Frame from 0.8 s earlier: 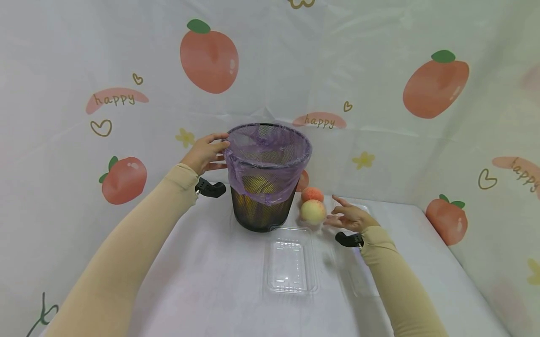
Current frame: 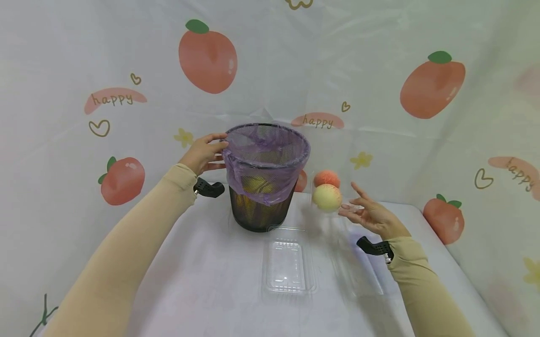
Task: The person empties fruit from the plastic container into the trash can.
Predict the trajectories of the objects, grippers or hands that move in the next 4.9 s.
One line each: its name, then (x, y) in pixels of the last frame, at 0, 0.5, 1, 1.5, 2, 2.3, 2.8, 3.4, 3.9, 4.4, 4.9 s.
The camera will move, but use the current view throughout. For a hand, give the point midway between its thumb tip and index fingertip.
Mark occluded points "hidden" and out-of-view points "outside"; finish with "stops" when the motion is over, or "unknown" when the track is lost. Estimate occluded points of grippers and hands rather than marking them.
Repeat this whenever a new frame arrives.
clear plastic container: (327, 198) (340, 184) (343, 163) (337, 137) (328, 124) (327, 120) (324, 120) (323, 116) (320, 114) stops
yellowish peach: (327, 198) (337, 185) (339, 165) (330, 140) (320, 132) (318, 128) (316, 130) (313, 128) (311, 127) (311, 126) (299, 130)
reddish peach: (327, 181) (338, 167) (342, 145) (337, 118) (327, 108) (326, 104) (322, 104) (319, 101) (316, 99) stops
right hand: (349, 192) (363, 181) (369, 157) (361, 127) (345, 112) (339, 108) (333, 108) (329, 105) (323, 105) (320, 106) (319, 104)

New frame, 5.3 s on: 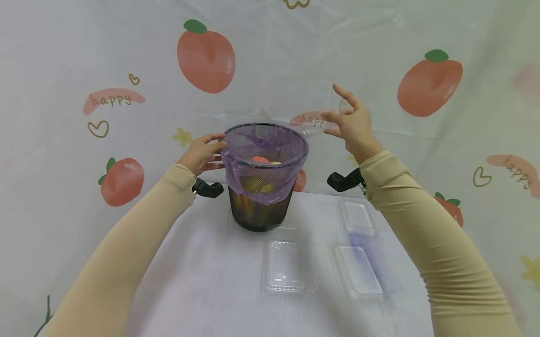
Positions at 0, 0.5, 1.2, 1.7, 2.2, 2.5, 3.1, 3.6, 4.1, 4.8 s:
clear plastic container: (320, 110) (343, 122) (345, 157) (327, 190) (312, 207) (308, 209) stops
right hand: (327, 97) (367, 111) (367, 159) (347, 188) (331, 200) (327, 202) (328, 207) (331, 211) stops

